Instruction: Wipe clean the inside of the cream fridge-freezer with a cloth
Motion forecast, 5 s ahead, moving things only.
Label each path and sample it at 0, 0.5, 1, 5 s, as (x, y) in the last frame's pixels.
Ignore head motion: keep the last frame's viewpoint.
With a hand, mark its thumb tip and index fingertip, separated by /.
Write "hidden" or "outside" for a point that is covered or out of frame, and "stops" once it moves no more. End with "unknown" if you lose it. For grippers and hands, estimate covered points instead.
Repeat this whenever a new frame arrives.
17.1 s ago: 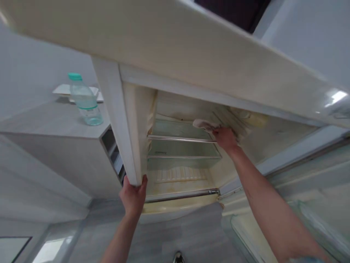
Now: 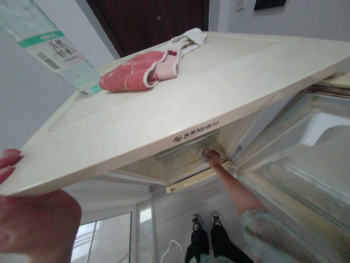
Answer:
white cleaning cloth: (206, 154) (204, 153) (202, 156) (255, 198)
glass fridge shelf: (188, 148) (188, 148) (188, 148) (192, 165)
right hand: (208, 154)/(207, 154) (207, 154)/(207, 149) (204, 161)/(202, 155) (259, 185)/(261, 189)

